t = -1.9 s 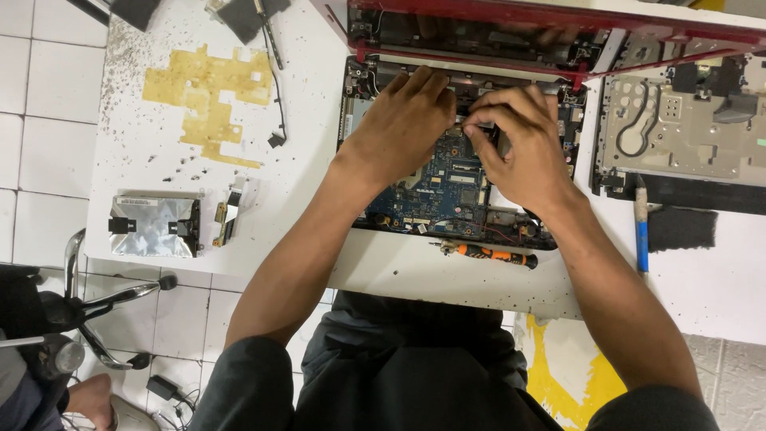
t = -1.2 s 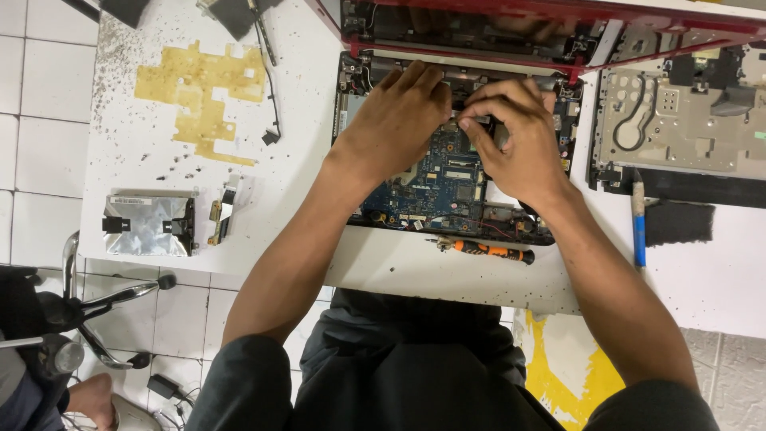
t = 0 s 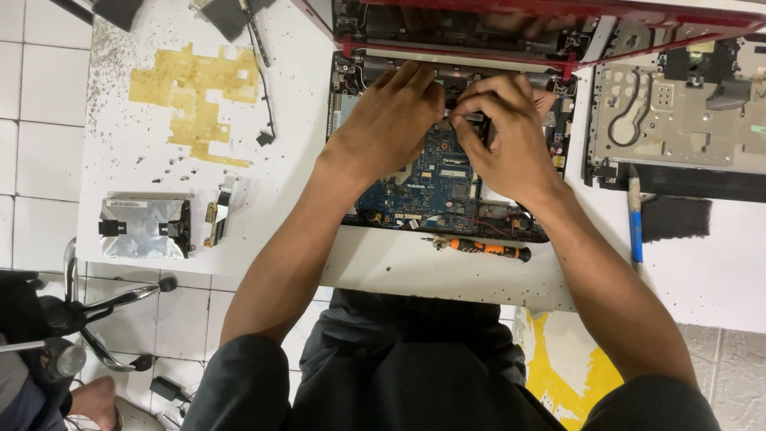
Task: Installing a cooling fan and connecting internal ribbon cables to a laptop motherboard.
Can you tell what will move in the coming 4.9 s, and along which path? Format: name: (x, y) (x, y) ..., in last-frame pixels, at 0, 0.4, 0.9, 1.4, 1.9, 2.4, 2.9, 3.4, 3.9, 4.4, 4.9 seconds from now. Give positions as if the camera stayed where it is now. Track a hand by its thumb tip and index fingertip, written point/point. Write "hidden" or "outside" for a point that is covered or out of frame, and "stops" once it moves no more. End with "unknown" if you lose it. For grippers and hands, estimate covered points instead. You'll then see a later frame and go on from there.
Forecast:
left hand: (415, 119)/(430, 102) (433, 129)/(432, 118) (413, 127)/(433, 103) (434, 127)/(431, 110) (438, 128)/(432, 108) (437, 126)/(436, 100) (430, 122)/(438, 103) (432, 114)/(437, 107) (438, 116)/(434, 112) (436, 129)/(433, 114) (435, 121)/(445, 96)
right hand: (454, 124)/(457, 116) (448, 134)/(456, 126) (448, 137)/(456, 125) (449, 130)/(462, 122) (449, 130)/(457, 124) (450, 135)/(461, 129) (459, 124)/(468, 120) (473, 120)/(474, 117) (457, 133)/(463, 127) stops

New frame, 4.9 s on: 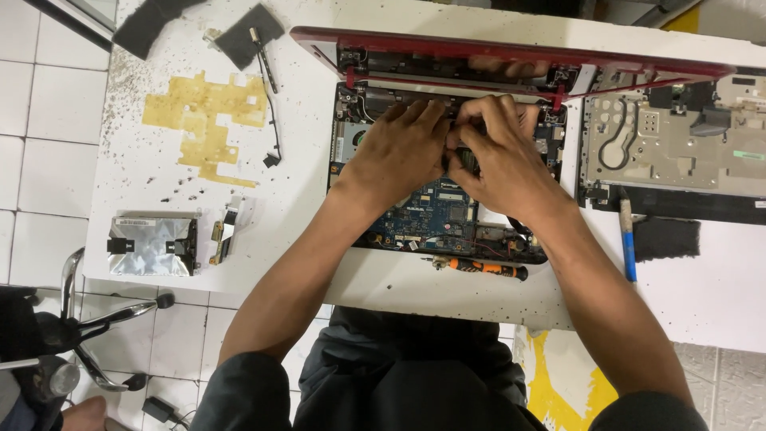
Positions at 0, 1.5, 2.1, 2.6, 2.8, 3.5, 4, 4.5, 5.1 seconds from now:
left hand: (434, 145)/(444, 122) (448, 145)/(469, 143) (467, 159)/(492, 145) (464, 164)/(492, 145) (427, 145)/(457, 150) (343, 121)/(353, 128) (377, 123)/(377, 123) (382, 128)/(382, 126) (387, 131)/(382, 141)
right hand: (452, 156)/(464, 153) (516, 139)/(496, 143) (604, 148)/(559, 136) (576, 139)/(541, 136) (556, 142)/(523, 145) (403, 142)/(398, 133) (405, 139)/(403, 133) stops

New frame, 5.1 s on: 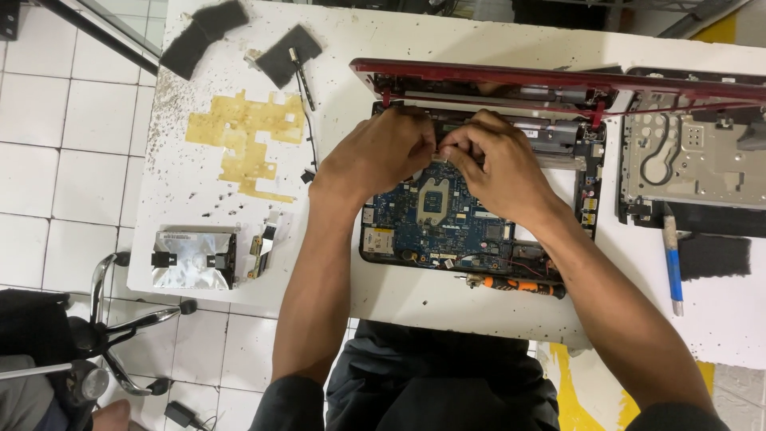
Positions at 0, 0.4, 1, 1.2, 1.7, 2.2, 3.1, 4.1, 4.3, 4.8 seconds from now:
orange and black screwdriver: (515, 284) (515, 284) (515, 284) (515, 284) (515, 284) (515, 284) (524, 297) (481, 285) (532, 298) (502, 310)
red laptop screen lid: (530, 86) (530, 86) (530, 86) (530, 86) (530, 86) (530, 86) (520, 81) (522, 61) (520, 62) (516, 70)
left hand: (428, 149)/(422, 160) (428, 156)/(424, 157) (418, 156)/(420, 149) (407, 147)/(412, 146) (383, 140)/(385, 134) (394, 140)/(382, 135) (374, 96)/(392, 99) (377, 56)/(371, 97) (377, 61)/(371, 96) (380, 62)/(379, 98)
right hand: (451, 153)/(448, 149) (444, 160)/(445, 150) (447, 158)/(457, 151) (445, 161)/(455, 154) (427, 161)/(422, 155) (506, 212)/(500, 192) (558, 315)/(567, 305) (493, 277)/(476, 276) (539, 282)/(556, 272) (500, 322)/(513, 313)

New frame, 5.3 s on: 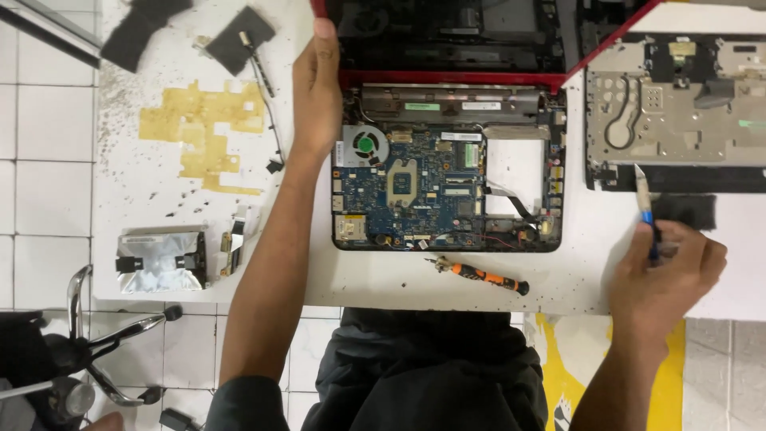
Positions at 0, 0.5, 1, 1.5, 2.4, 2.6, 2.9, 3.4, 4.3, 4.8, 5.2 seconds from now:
blue-handled craft knife: (647, 217) (671, 206) (510, 108) (431, 71) (410, 79) (410, 79) (407, 74) (406, 76) (407, 84) (400, 94) (402, 86)
red laptop screen lid: (473, 30) (470, 9) outside (470, 4) (461, 12) stops
left hand: (323, 34)/(331, 75) (314, 28)/(329, 73) (356, 49)/(351, 38) (363, 111)/(354, 44) (362, 115)/(355, 43) (363, 116)/(354, 43) (361, 114)/(352, 42) stops
right hand: (648, 227)/(667, 226) (679, 210)/(676, 210) (529, 124)/(530, 109) (429, 89)/(438, 84) (402, 103)/(427, 89) (400, 105)/(423, 92) (397, 99)/(418, 91) (394, 102)/(414, 91) (398, 105)/(417, 95) (390, 113)/(408, 98) (394, 102)/(415, 99)

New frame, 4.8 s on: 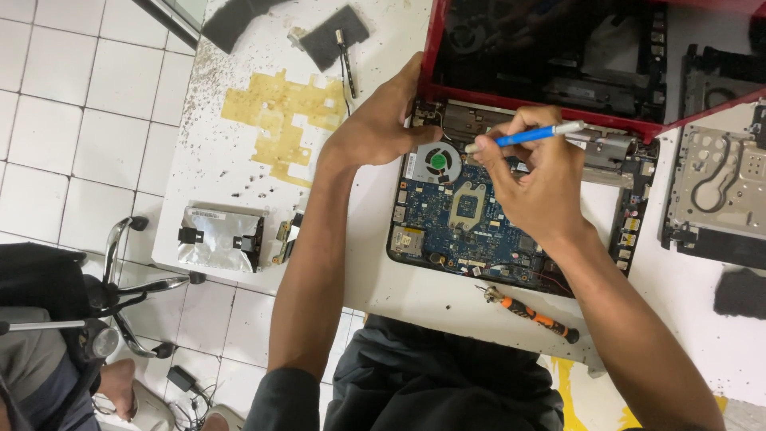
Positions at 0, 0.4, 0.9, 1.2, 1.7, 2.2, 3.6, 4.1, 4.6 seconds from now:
blue-handled craft knife: (524, 136) (532, 130) (528, 127) (528, 128) (561, 125) (558, 160) (484, 167) (490, 163) (539, 152)
red laptop screen lid: (574, 51) (577, 50) (571, 51) (570, 52) (575, 51) (579, 53) (567, 70) (576, 70) (581, 61)
left hand: (445, 133)/(457, 65) (443, 132)/(457, 65) (436, 126)/(454, 56) (448, 130)/(458, 62) (455, 136)/(455, 62) (475, 144)/(437, 16) (461, 142)/(468, 53) (463, 140)/(464, 50) (461, 138)/(462, 43)
right hand: (483, 141)/(507, 130) (492, 133)/(517, 134) (485, 132)/(509, 126) (484, 134)/(511, 126) (519, 122)/(544, 125) (523, 154)/(524, 139) (472, 153)/(468, 156) (472, 152)/(470, 155) (500, 156)/(494, 150)

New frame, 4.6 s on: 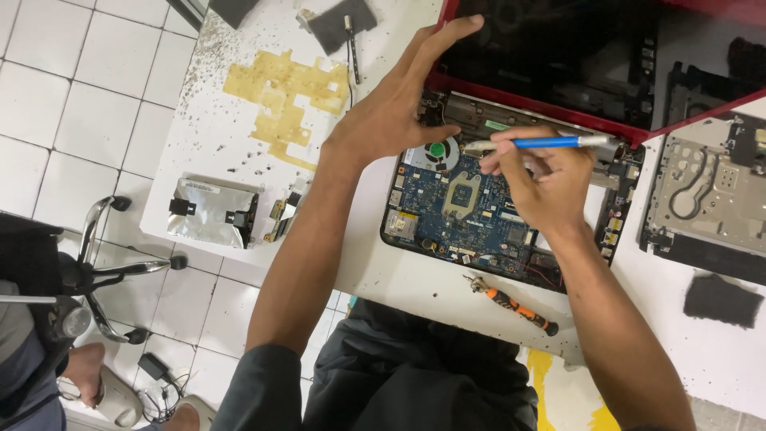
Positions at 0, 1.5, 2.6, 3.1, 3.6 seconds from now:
blue-handled craft knife: (535, 142) (517, 168) (500, 169) (491, 179) (526, 172)
left hand: (461, 127)/(472, 30) (458, 130)/(477, 26) (445, 94)/(472, 27) (450, 93)/(470, 29) (457, 120)/(472, 29)
right hand: (498, 144)/(493, 139) (480, 153)/(480, 148) (469, 156)/(465, 147) (467, 154)/(460, 152) (487, 151)/(498, 141)

